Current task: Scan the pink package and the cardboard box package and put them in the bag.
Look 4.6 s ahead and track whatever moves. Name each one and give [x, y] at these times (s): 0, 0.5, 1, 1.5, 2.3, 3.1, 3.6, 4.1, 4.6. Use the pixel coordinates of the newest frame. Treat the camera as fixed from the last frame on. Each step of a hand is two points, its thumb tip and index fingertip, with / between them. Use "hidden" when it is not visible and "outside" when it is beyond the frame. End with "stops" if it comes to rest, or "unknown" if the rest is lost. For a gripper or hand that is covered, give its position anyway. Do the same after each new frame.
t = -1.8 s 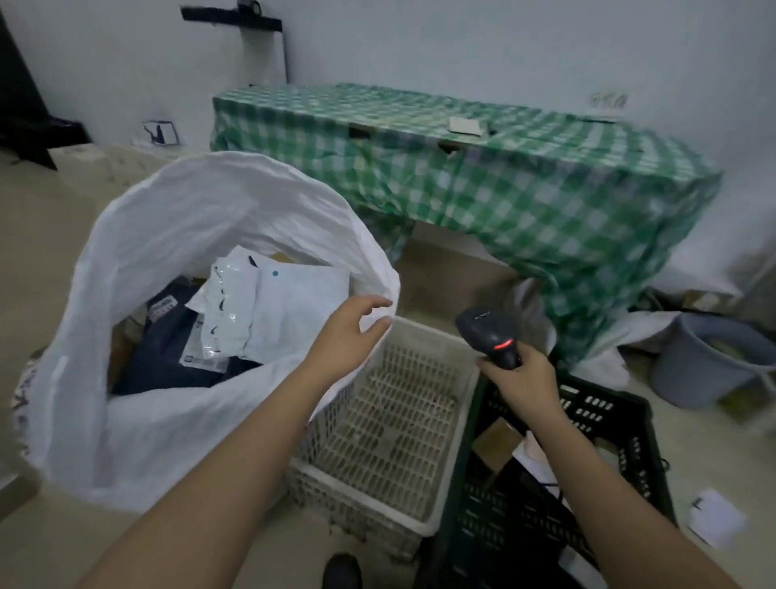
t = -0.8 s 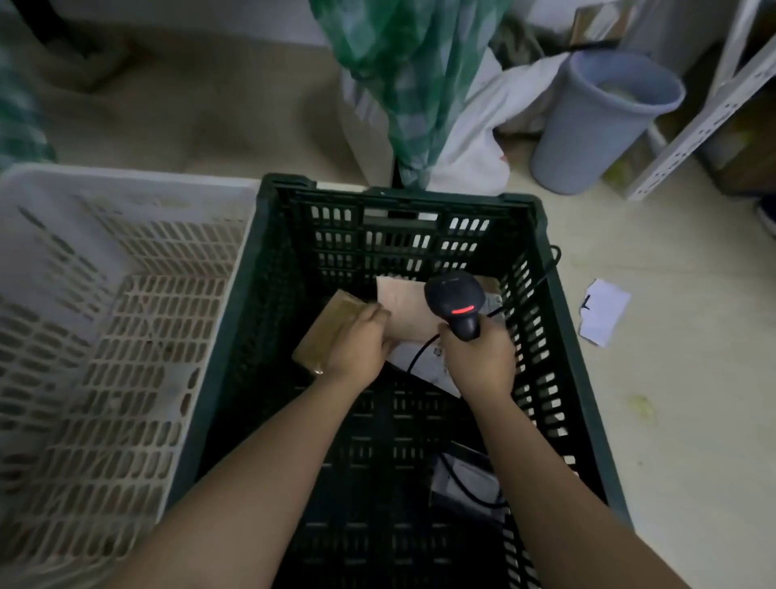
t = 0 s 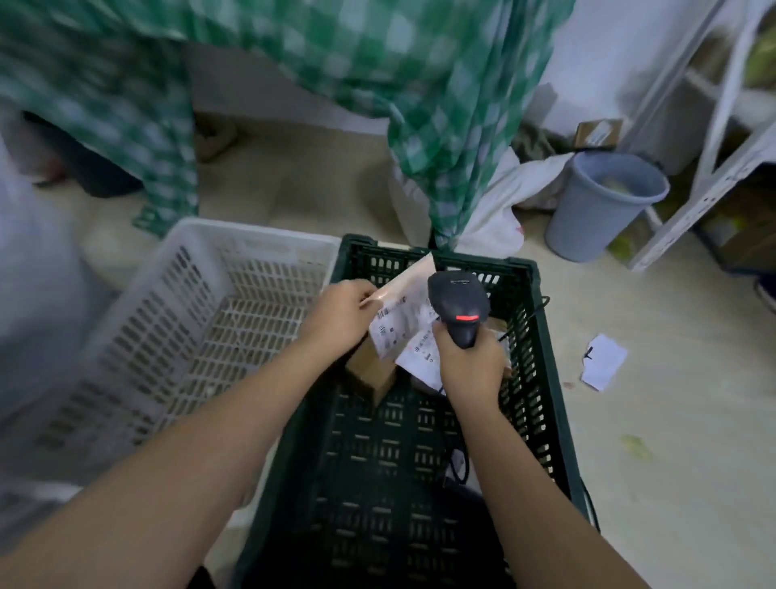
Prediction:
black barcode scanner: [460, 302] [333, 294] [304, 288] [231, 363] [203, 418] [153, 306] outside outside outside
pink envelope with label: [401, 306] [222, 393] [191, 370] [131, 374] [154, 372] outside hidden outside outside
left hand: [377, 296]/[378, 301] [158, 369]/[175, 368] [119, 387]/[133, 366] [77, 381]/[87, 361] [101, 381]/[109, 349] outside unknown
right hand: [436, 322]/[446, 332] [299, 331]/[321, 319] [258, 334]/[279, 314] [229, 413]/[245, 391] [228, 452]/[246, 459] [138, 363]/[168, 376] outside outside outside

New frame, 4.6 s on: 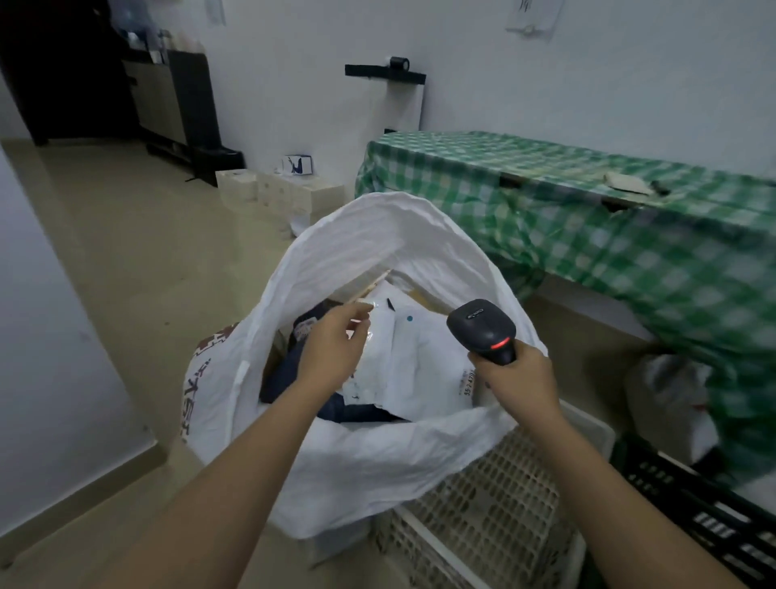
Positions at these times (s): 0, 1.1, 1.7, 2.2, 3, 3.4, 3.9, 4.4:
black barcode scanner: [483, 329] outside outside outside [705, 565] [694, 551] [685, 554] [672, 526]
cardboard box marked 4-3: [645, 574] [645, 574] [639, 562] [745, 568] [609, 550] [596, 568] outside [569, 488]
left hand: [364, 319]/[375, 306] outside/[677, 561] outside/[607, 535] outside/[706, 519] [583, 503]/[535, 473] [592, 550]/[545, 523] [589, 579]/[584, 585] [571, 511]/[538, 467]
right hand: [473, 355]/[485, 365] outside outside outside [658, 579]/[671, 580] [649, 570]/[659, 570] [646, 565]/[659, 571] [653, 551]/[661, 564]

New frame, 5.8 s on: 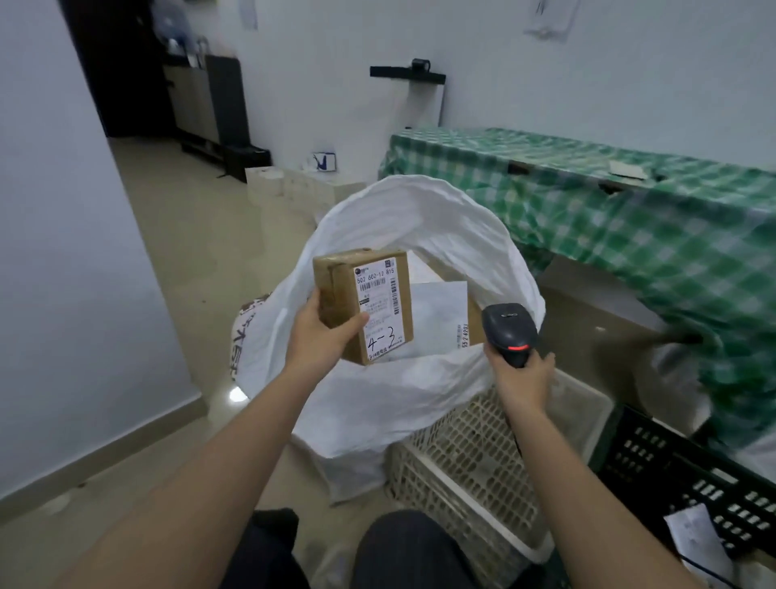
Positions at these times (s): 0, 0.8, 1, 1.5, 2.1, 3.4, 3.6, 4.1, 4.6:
black barcode scanner: [510, 332] [503, 331] [536, 354] [631, 451] [638, 557] hidden hidden hidden hidden
cardboard box marked 4-3: [365, 305] [412, 261] [424, 262] [606, 288] [670, 408] [479, 268] [382, 255] [356, 218] [323, 226]
large white woven sack: [388, 334] [388, 334] [388, 334] [388, 334] [388, 334] [388, 334] [388, 334] [406, 341] [407, 318]
left hand: [366, 311]/[345, 280] [400, 319]/[407, 267] [411, 314]/[417, 266] [541, 331]/[532, 259] [607, 434]/[601, 378] [450, 281]/[439, 245] [346, 258]/[333, 248] [342, 236]/[334, 231] [308, 183]/[308, 195]
right hand: [488, 341]/[506, 341] [489, 357]/[504, 318] [522, 378]/[534, 357] [613, 459]/[632, 460] [628, 573]/[641, 573] [488, 308]/[509, 288] [414, 282]/[446, 261] [384, 270]/[405, 247] [348, 267]/[352, 235]

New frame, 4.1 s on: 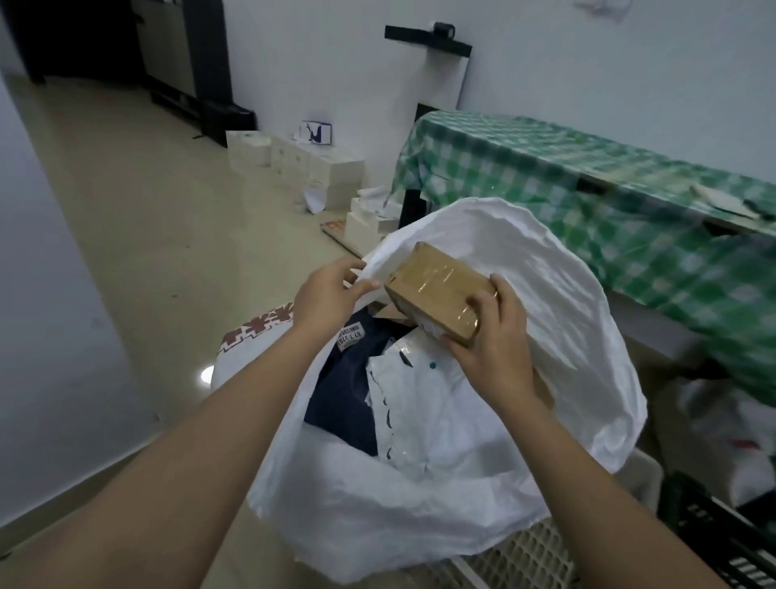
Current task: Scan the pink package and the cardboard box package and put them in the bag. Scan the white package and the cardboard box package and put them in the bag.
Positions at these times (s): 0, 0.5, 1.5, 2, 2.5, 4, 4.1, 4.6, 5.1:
cardboard box marked 4-3: [439, 293] [373, 287] [317, 248] [317, 248] [317, 248] hidden hidden hidden hidden
large white woven sack: [436, 395] [446, 373] [393, 338] [369, 334] [369, 344] [449, 453] stops
left hand: [379, 277]/[366, 265] [338, 200]/[335, 215] [430, 450]/[408, 410] [378, 300]/[386, 305] [373, 319]/[386, 318] outside outside outside outside
right hand: [438, 331]/[468, 299] [383, 317]/[389, 271] [500, 398]/[500, 391] [516, 329]/[500, 327] [504, 377]/[499, 325] outside outside outside outside

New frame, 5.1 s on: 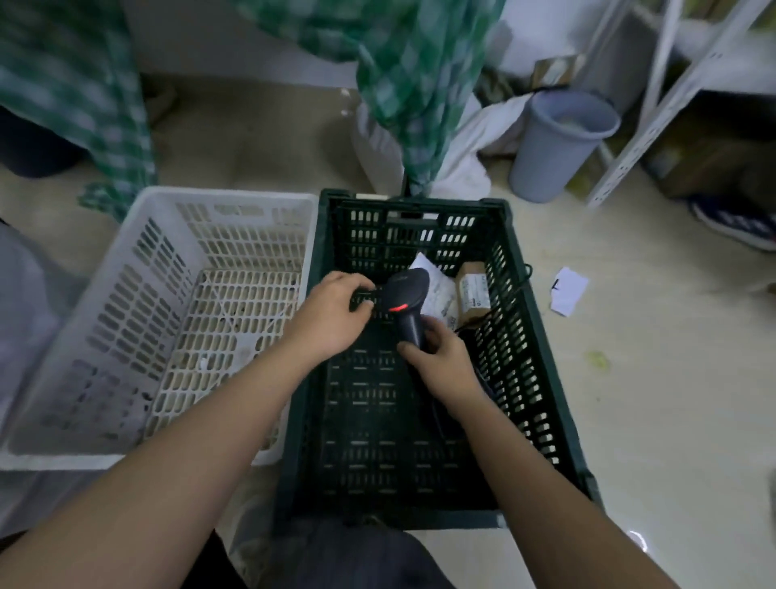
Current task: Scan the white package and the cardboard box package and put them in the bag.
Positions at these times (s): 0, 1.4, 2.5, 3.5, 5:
black barcode scanner: [405, 299] [418, 163] [126, 286] [122, 329] hidden
small white plastic mailer: [438, 291] [332, 179] [136, 335] [138, 321] hidden
left hand: [370, 297]/[373, 280] [259, 213]/[264, 201] [20, 324]/[20, 312] [34, 309]/[45, 293] unknown
right hand: [398, 345]/[408, 318] [382, 178]/[394, 193] [153, 330]/[165, 303] [157, 377]/[186, 367] unknown

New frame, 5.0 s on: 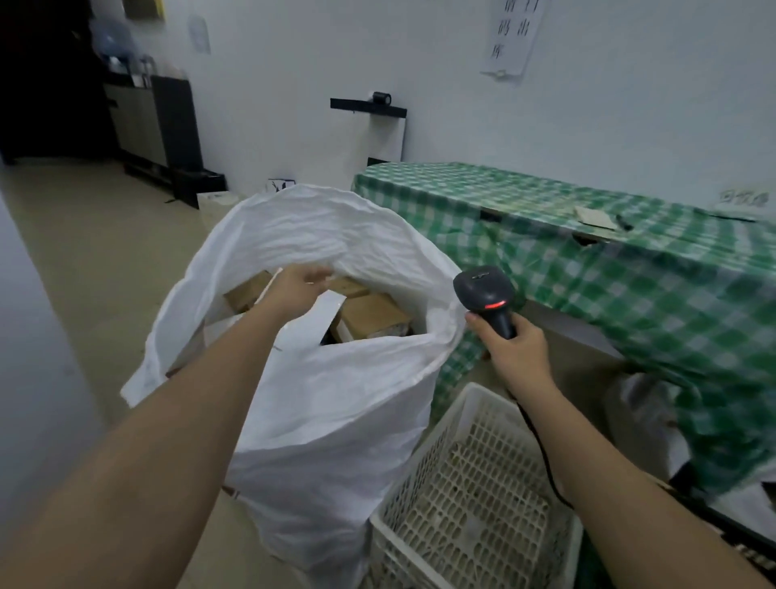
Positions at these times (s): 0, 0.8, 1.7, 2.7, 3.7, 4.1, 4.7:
black barcode scanner: [485, 294] outside outside [696, 577] [625, 482] [491, 443] [497, 462]
small cardboard box with barcode sticker: outside outside outside outside [643, 515] [530, 475] [532, 489]
left hand: [328, 284]/[333, 277] [709, 549]/[698, 535] outside outside/[684, 587] [633, 523]/[614, 492] [495, 474]/[489, 471] [503, 484]/[499, 466]
right hand: [468, 315]/[480, 330] outside outside outside [691, 521]/[677, 512] [574, 458]/[556, 456] [567, 469]/[553, 470]

